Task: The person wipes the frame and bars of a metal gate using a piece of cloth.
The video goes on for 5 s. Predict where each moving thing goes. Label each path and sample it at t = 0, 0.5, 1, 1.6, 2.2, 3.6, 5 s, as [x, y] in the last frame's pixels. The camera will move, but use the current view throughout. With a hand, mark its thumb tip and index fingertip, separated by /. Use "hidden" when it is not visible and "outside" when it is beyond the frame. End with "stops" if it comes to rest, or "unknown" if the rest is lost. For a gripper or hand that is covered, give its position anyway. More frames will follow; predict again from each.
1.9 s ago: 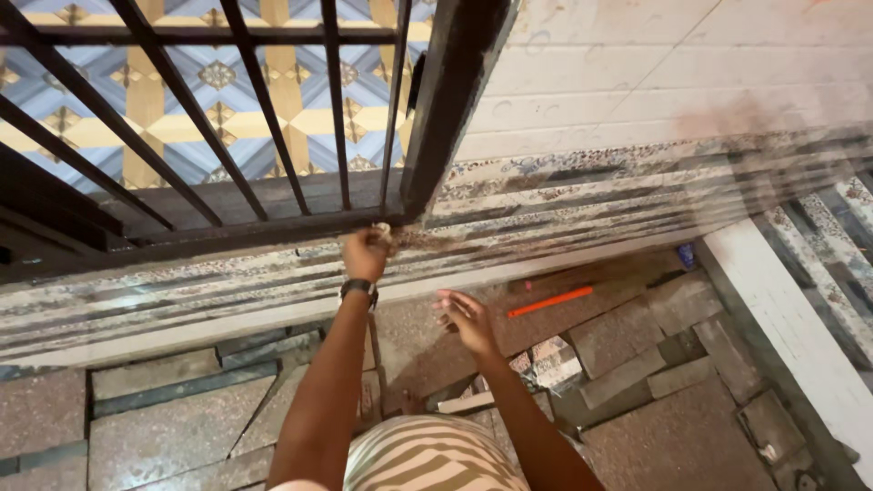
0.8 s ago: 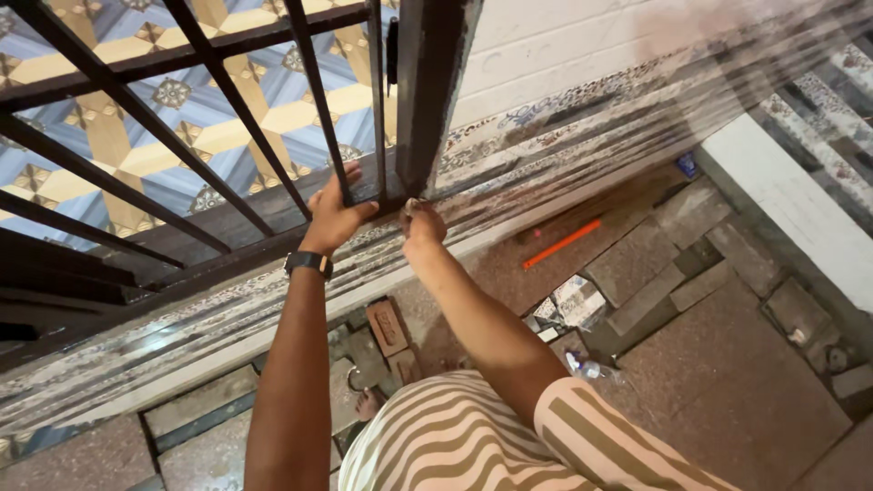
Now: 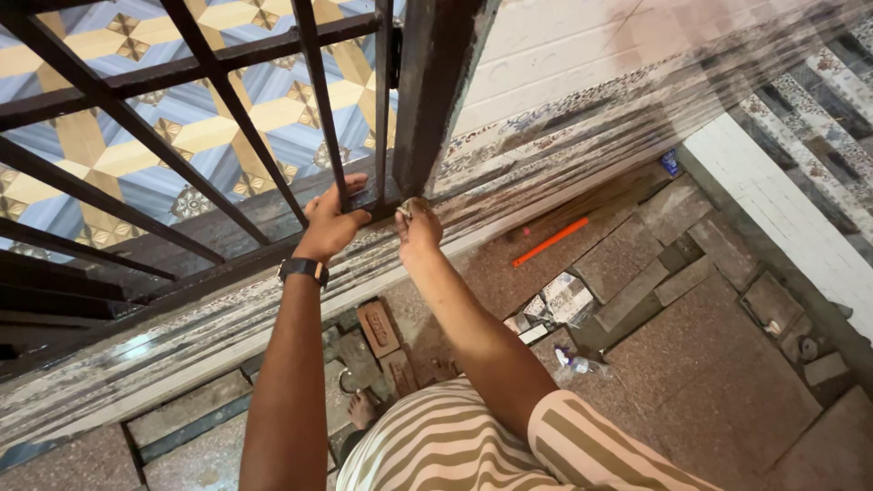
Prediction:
small beige cloth: [408, 209] [410, 201] [410, 202] [407, 196] [420, 175] [451, 88] [445, 87]
right hand: [415, 202]/[415, 200] [418, 197]/[419, 194] [417, 188]/[415, 188] [415, 189]/[418, 185] [426, 179]/[428, 172] [447, 94]/[454, 94] [440, 80]/[448, 81]

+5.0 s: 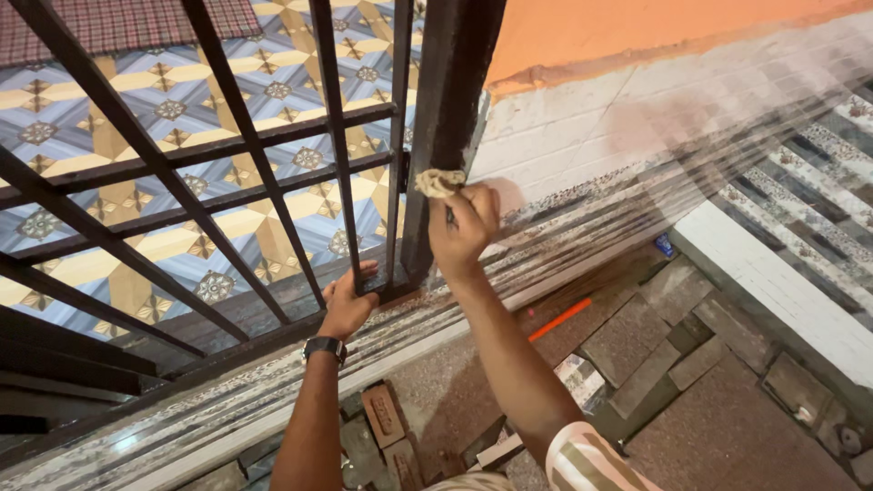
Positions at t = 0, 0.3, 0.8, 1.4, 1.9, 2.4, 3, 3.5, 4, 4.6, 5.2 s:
small beige cloth: [438, 183] [464, 88] [486, 53] [489, 37] outside [432, 238] [461, 178] [477, 90] [448, 65] [455, 62] hidden
left hand: [373, 302]/[372, 265] [374, 303]/[372, 268] [374, 303]/[373, 266] [373, 304]/[373, 267] [374, 302]/[373, 267] [377, 293]/[353, 260] [449, 199]/[447, 185] [500, 109]/[452, 63] [456, 83]/[432, 43] [474, 82]/[442, 49] [462, 132]/[449, 100]
right hand: [433, 177]/[440, 179] [467, 112]/[473, 112] [484, 82]/[487, 82] [494, 47]/[495, 62] [497, 22]/[498, 39] [436, 246]/[438, 243] [498, 198]/[496, 181] [489, 157]/[511, 130] [492, 169]/[512, 129] [489, 157]/[511, 133] [494, 170]/[517, 132]

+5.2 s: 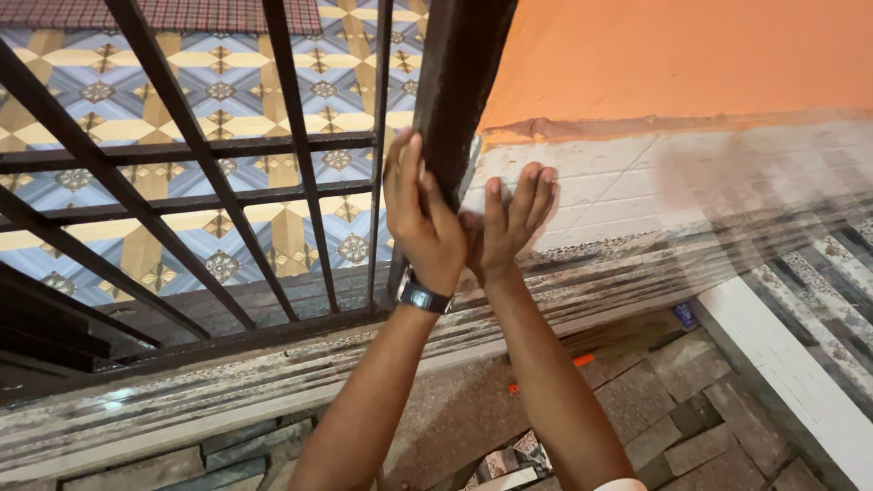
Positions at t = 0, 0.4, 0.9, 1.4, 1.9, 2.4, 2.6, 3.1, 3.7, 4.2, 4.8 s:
small beige cloth: hidden hidden hidden [387, 232] [385, 273] [383, 308] [380, 293] [381, 284] [382, 286] [377, 282] [395, 338]
left hand: [423, 168]/[413, 131] [401, 249]/[394, 223] [399, 222]/[395, 191] [391, 264]/[390, 241] [389, 289]/[386, 270] [382, 320]/[375, 309] [384, 308]/[385, 299] [386, 306]/[383, 279] [383, 307]/[388, 290] [384, 299]/[385, 300] [384, 329]/[389, 323]

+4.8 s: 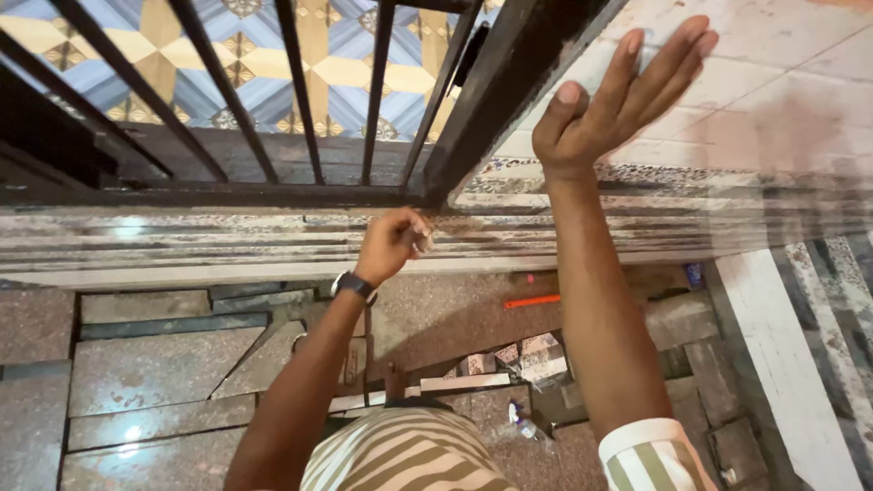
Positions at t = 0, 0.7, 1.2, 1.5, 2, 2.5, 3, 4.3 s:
small beige cloth: [420, 236] [363, 277] [356, 266] [345, 254] [353, 251] [336, 258] [291, 235] [450, 190]
left hand: [411, 223]/[418, 219] [354, 264]/[350, 252] [350, 273]/[347, 275] [297, 257]/[302, 260] [314, 264]/[293, 234] [310, 257]/[317, 249] [298, 231]/[299, 230] [341, 165]/[311, 112]
right hand: [579, 88]/[637, 36] [386, 268]/[368, 270] [375, 265]/[376, 266] [398, 251]/[398, 250] [373, 251]/[383, 239] [351, 250]/[358, 222] [367, 240]/[374, 215] [431, 208]/[443, 181]

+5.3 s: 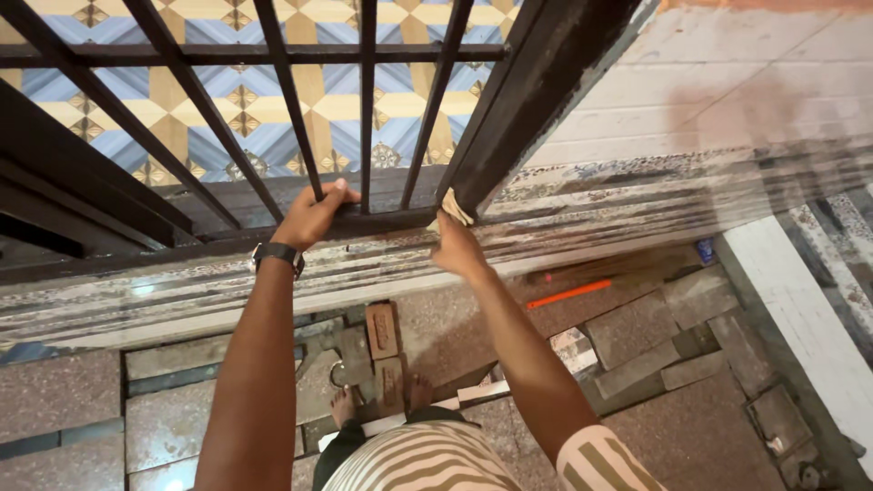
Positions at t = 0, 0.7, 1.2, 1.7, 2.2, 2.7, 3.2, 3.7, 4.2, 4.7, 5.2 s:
small beige cloth: [453, 209] [453, 206] [455, 207] [446, 213] [444, 198] [429, 217] [417, 224] [413, 220] [415, 222] [423, 224] [402, 225]
right hand: [434, 247]/[440, 211] [441, 246]/[439, 208] [437, 251]/[441, 209] [438, 254]/[438, 212] [441, 219]/[435, 214] [419, 235]/[413, 214] [421, 249]/[413, 212] [421, 250]/[409, 208] [420, 246]/[411, 211] [427, 263]/[416, 221] [417, 253]/[396, 219]

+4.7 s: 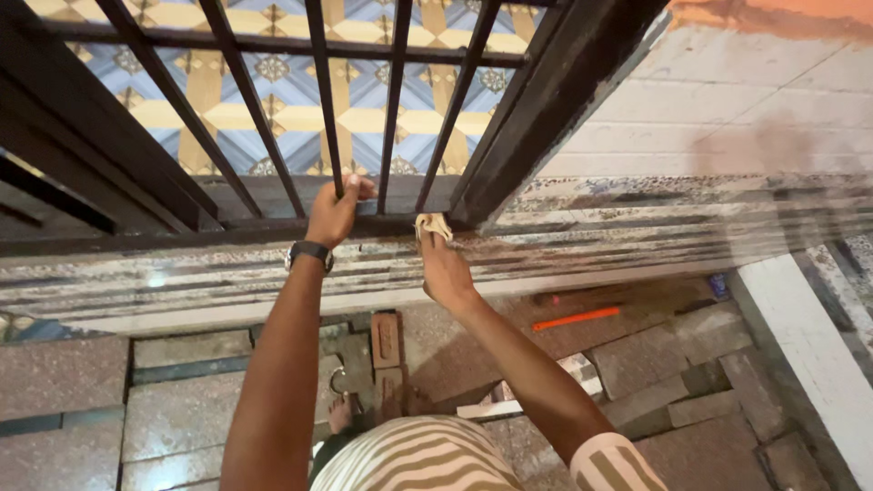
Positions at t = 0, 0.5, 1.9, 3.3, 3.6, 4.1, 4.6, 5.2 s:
small beige cloth: [432, 226] [411, 226] [318, 226] [384, 241] [400, 278] [435, 291] [423, 273] [471, 222]
left hand: [355, 175]/[369, 188] [349, 175]/[364, 185] [193, 249]/[200, 199] [302, 296]/[301, 275] [395, 280]/[391, 260] [420, 277]/[430, 283] [423, 279]/[416, 278] [379, 252]/[380, 213]
right hand: [433, 265]/[426, 224] [425, 255]/[406, 220] [326, 269]/[310, 212] [390, 245]/[392, 231] [412, 274]/[409, 265] [439, 286]/[439, 273] [438, 295]/[432, 278] [463, 226]/[474, 217]

